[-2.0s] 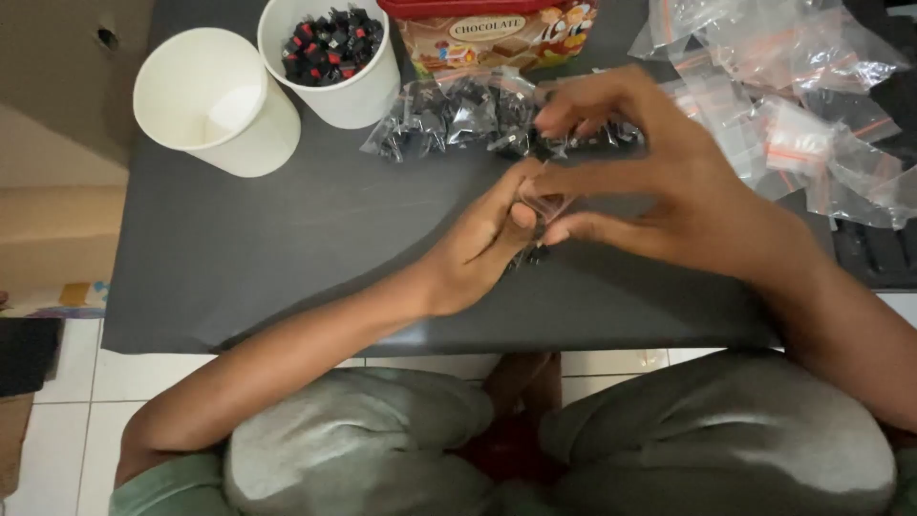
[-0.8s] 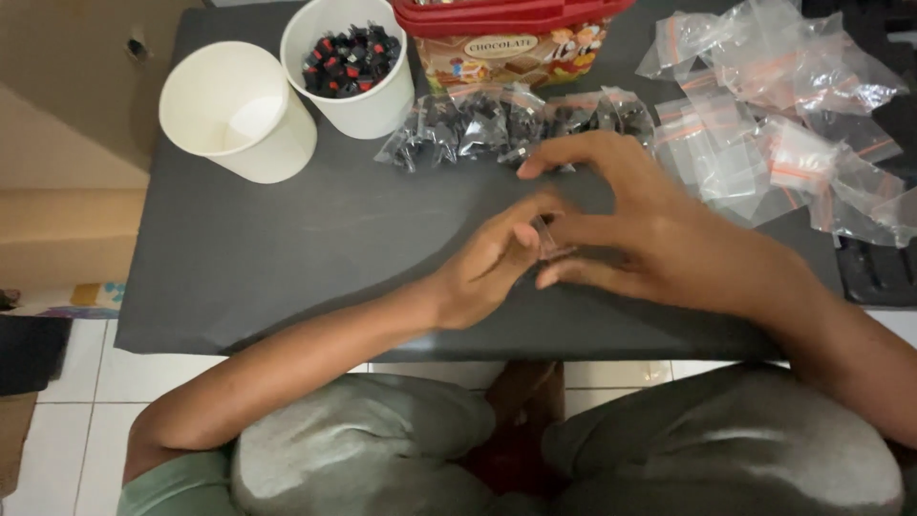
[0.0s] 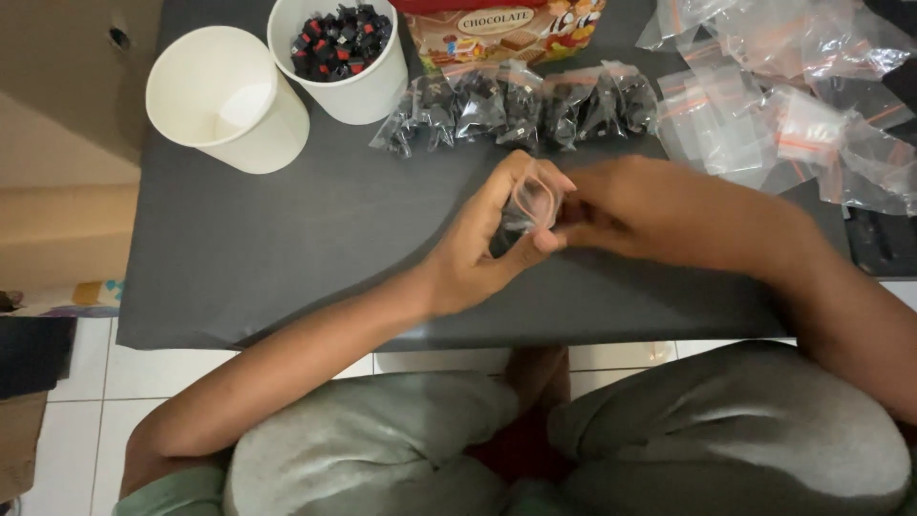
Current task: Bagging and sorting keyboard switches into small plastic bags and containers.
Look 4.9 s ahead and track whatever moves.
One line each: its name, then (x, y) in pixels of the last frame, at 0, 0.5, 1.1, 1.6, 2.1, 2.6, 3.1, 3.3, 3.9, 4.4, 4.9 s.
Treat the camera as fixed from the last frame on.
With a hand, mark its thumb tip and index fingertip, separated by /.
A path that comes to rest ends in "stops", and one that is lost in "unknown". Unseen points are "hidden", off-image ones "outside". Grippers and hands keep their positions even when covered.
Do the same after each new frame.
small clear zip bag of black switches: (527, 211) (540, 228) (547, 221) (519, 188) (528, 207) (543, 209) (543, 220) (542, 213) (542, 211) (540, 214) (542, 219)
small black switch: hidden (587, 134) (560, 193) hidden hidden hidden hidden hidden hidden hidden hidden
small black switch: hidden hidden hidden hidden hidden (596, 125) (557, 209) hidden hidden hidden hidden
small black switch: hidden hidden hidden hidden hidden hidden hidden hidden hidden (561, 188) (546, 215)
left hand: (554, 231)/(552, 204) (552, 263)/(585, 226) (570, 248)/(575, 213) (523, 198)/(548, 177) (545, 215)/(570, 200) (565, 233)/(576, 169) (573, 255)/(564, 197) (576, 253)/(560, 198) (573, 253)/(562, 190) (565, 251)/(560, 178) (571, 246)/(555, 201)
right hand: (550, 244)/(561, 228) (595, 161)/(594, 127) (585, 203)/(565, 175) (589, 201)/(569, 191) (549, 251)/(553, 253) (591, 135)/(592, 116) (576, 224)/(553, 203) (586, 148)/(588, 151) (561, 195)/(545, 185) (572, 208)/(552, 173) (561, 245)/(524, 201)

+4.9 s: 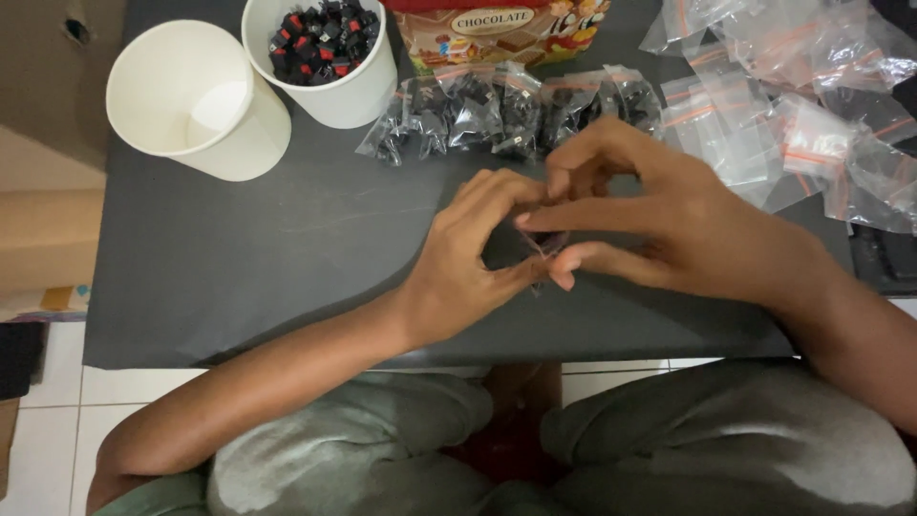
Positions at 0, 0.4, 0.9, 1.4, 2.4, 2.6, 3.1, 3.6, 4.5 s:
small clear zip bag of black switches: (542, 241) (539, 236) (514, 213) (521, 195) (538, 204) (536, 201) (529, 222) (530, 225) (523, 222)
left hand: (572, 271)/(555, 220) (561, 253)/(561, 194) (561, 253)/(535, 132) (538, 225)/(512, 116) (539, 219)/(545, 144) (539, 218)/(539, 142) (534, 233)/(537, 154) (513, 251)/(536, 146) (487, 247)/(527, 129)
right hand: (561, 269)/(523, 222) (555, 263)/(526, 221) (561, 222)/(553, 215) (543, 223)/(523, 209) (559, 236)/(549, 184) (545, 233)/(553, 188) (547, 264)/(543, 225) (548, 258)/(544, 212) (528, 251)/(524, 211)

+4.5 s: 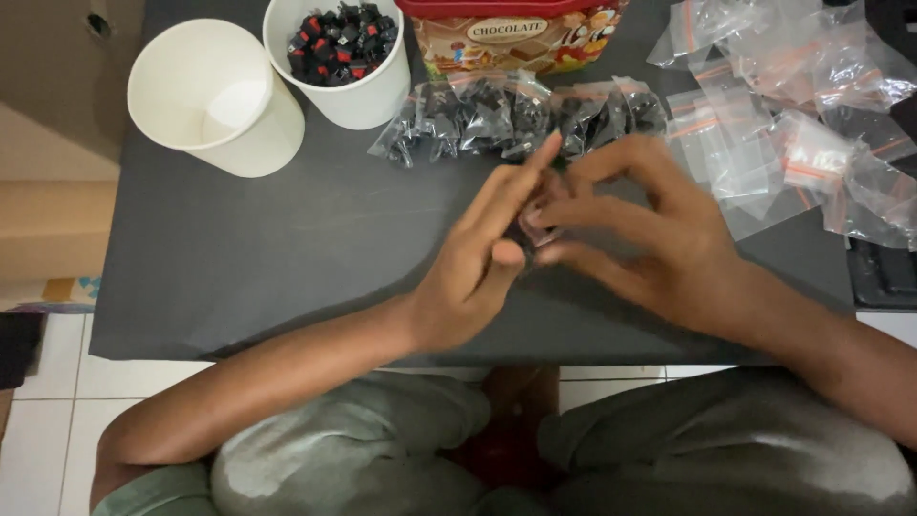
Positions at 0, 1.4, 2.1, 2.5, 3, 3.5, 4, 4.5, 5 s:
small clear zip bag of black switches: (539, 226) (547, 200) (544, 191) (534, 200) (551, 190) (547, 192) (550, 194) (553, 203) (558, 199)
left hand: (507, 250)/(545, 138) (527, 206)/(564, 190) (528, 202)/(561, 185) (539, 210)/(565, 174) (558, 217)/(562, 161) (551, 209)/(562, 145) (536, 194)/(544, 169) (536, 192)/(560, 179) (568, 222)/(561, 199)
right hand: (541, 256)/(539, 216) (565, 216)/(550, 177) (554, 222)/(553, 178) (572, 207)/(542, 194) (578, 199)/(575, 158) (586, 178)/(561, 177) (574, 188)/(561, 165) (579, 198)/(575, 195) (587, 203)/(568, 169)

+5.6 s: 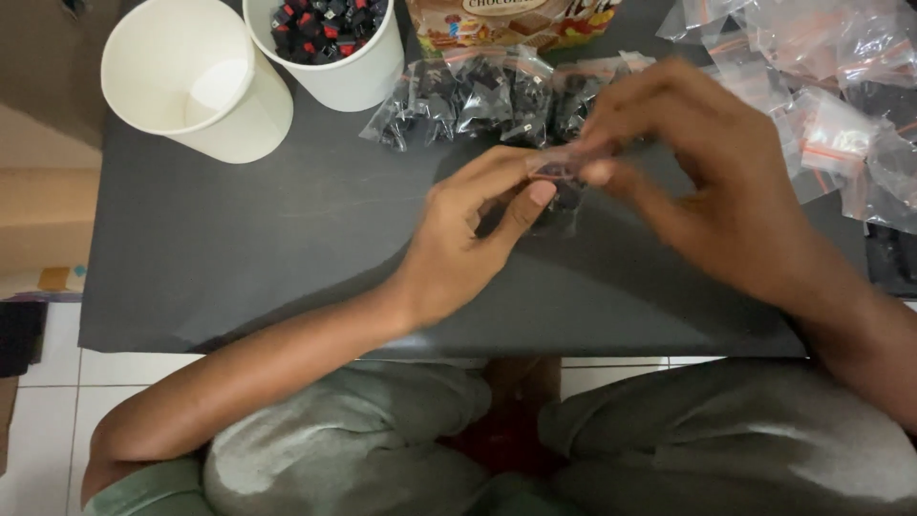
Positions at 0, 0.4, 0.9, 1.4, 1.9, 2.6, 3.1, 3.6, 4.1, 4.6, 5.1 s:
small clear zip bag of black switches: (559, 189) (562, 171) (561, 186) (566, 173) (551, 189) (547, 171) (552, 177) (555, 182) (549, 183) (547, 193) (547, 197)
left hand: (544, 190)/(573, 155) (536, 194)/(564, 151) (545, 194)/(559, 167) (542, 189)/(557, 168) (531, 179)/(561, 160) (533, 171)/(550, 151) (535, 172)/(557, 162) (539, 181)/(561, 165) (527, 174)/(533, 167) (533, 182)/(535, 179) (530, 185)/(534, 188)
right hand: (586, 166)/(582, 147) (567, 201)/(553, 135) (567, 196)/(561, 161) (568, 200)/(568, 152) (578, 175)/(554, 160) (583, 171)/(565, 120) (584, 170)/(572, 152) (578, 176)/(569, 141) (578, 181)/(567, 158) (571, 179)/(570, 170) (556, 187)/(569, 175)

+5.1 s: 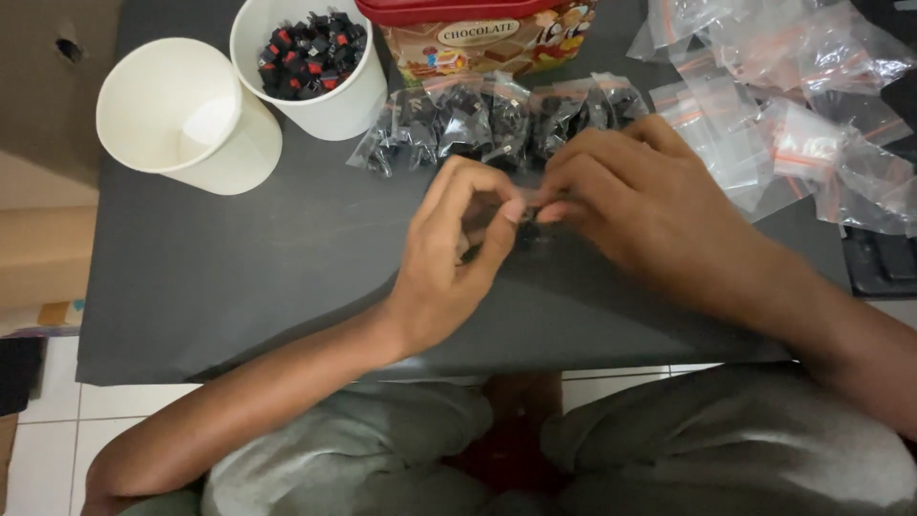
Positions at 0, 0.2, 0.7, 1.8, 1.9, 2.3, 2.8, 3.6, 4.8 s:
small clear zip bag of black switches: (530, 218) (536, 217) (539, 225) (540, 217) (552, 188) (562, 90) (578, 33) (529, 57) (520, 64)
left hand: (511, 209)/(516, 211) (517, 208)/(518, 208) (520, 213)/(523, 214) (515, 182)/(525, 218) (522, 184)/(533, 170) (528, 126)/(518, 115) (534, 104)/(552, 44) (524, 151)/(528, 79) (531, 148)/(523, 98)
right hand: (539, 208)/(551, 195) (556, 182)/(567, 191) (550, 202)/(580, 201) (577, 187)/(587, 220) (589, 162)/(591, 190) (604, 144)/(589, 113) (594, 121)/(588, 51) (574, 146)/(551, 100) (547, 192)/(520, 111)

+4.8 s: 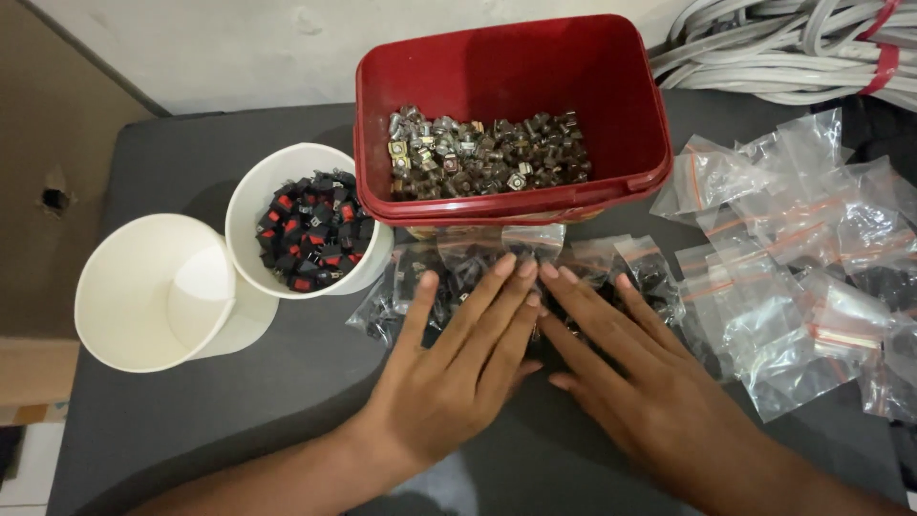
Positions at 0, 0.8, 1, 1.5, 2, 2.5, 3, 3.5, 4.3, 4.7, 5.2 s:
small clear zip bag of black switches: (532, 258) (515, 280) stops
white paper cup of black and red switches: (309, 224) (309, 224) (309, 224) (309, 224) (296, 240) (247, 348) (195, 393) (199, 394) (185, 329) (179, 318) (187, 325)
empty white paper cup: (169, 292) (169, 292) (169, 292) (169, 292) (115, 274) (29, 308) (50, 301) (158, 286) stops
left hand: (544, 359)/(535, 299) (308, 469)/(268, 391) (165, 474)/(157, 449) (183, 384)/(177, 384) (141, 413)/(171, 324) outside/(151, 333) outside/(55, 295) outside/(139, 290) (89, 379)/(62, 310) (75, 404)/(35, 326) (15, 453)/(10, 339)
right hand: (559, 384)/(531, 311) (365, 482)/(305, 401) (254, 465)/(187, 408) (260, 321)/(234, 297) (284, 324)/(236, 320) (221, 457)/(190, 463) (209, 487)/(172, 498) (207, 475)/(179, 492) (211, 388)/(174, 387) (229, 411)/(218, 324) (211, 401)/(203, 306)

